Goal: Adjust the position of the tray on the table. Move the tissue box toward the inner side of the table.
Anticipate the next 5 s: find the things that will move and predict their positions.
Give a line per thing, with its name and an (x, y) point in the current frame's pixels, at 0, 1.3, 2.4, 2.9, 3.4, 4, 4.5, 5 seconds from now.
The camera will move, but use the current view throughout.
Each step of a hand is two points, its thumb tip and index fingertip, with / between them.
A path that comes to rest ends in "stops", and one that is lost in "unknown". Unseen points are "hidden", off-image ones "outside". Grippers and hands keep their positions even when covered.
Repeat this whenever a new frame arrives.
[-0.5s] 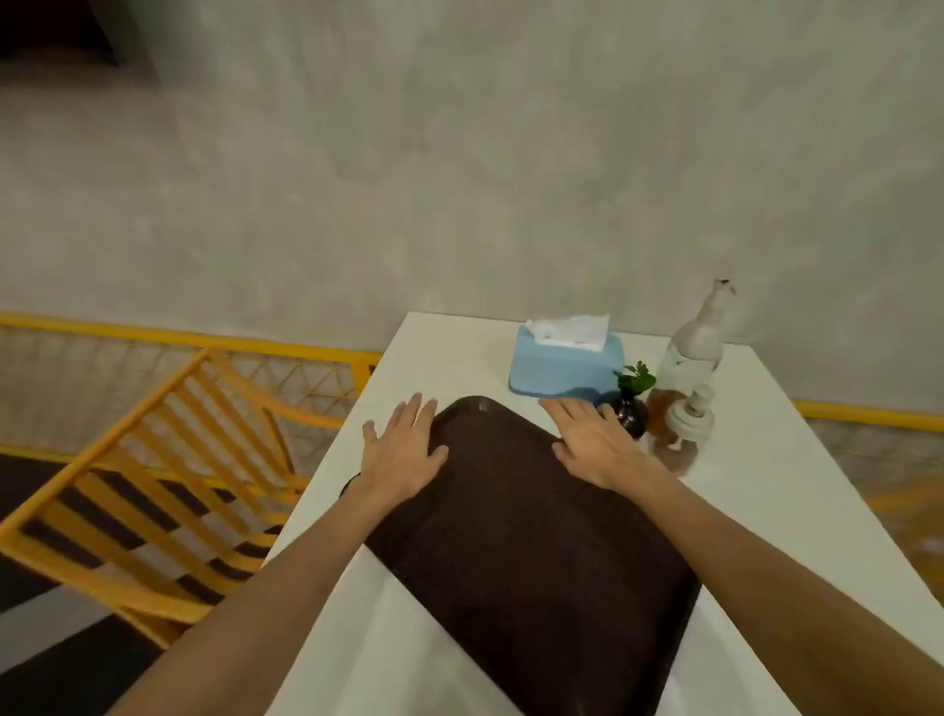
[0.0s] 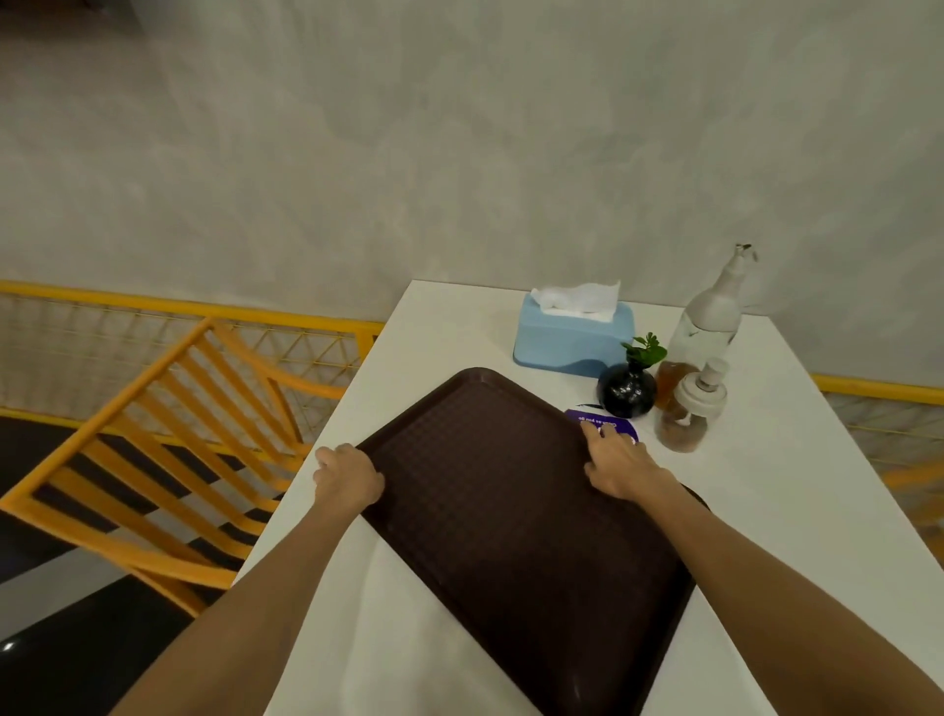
dark brown tray: (524, 528) (437, 494) (447, 501) (443, 488) stops
light blue tissue box: (574, 334) (574, 334) (574, 334) (574, 334) (574, 334) (574, 333) (552, 315) (454, 271)
left hand: (374, 473)/(343, 454) (344, 429)/(344, 422) (335, 427)/(341, 415) (375, 364)/(372, 339) (485, 263)/(484, 259) (526, 304)/(519, 318) (502, 294)/(502, 307) (413, 249)/(416, 260)
right hand: (588, 465)/(587, 420) (522, 483)/(545, 466) (511, 494)/(530, 488) (538, 429)/(562, 419) (617, 271)/(623, 272) (613, 308)/(616, 318) (591, 303)/(588, 312) (488, 256)/(491, 265)

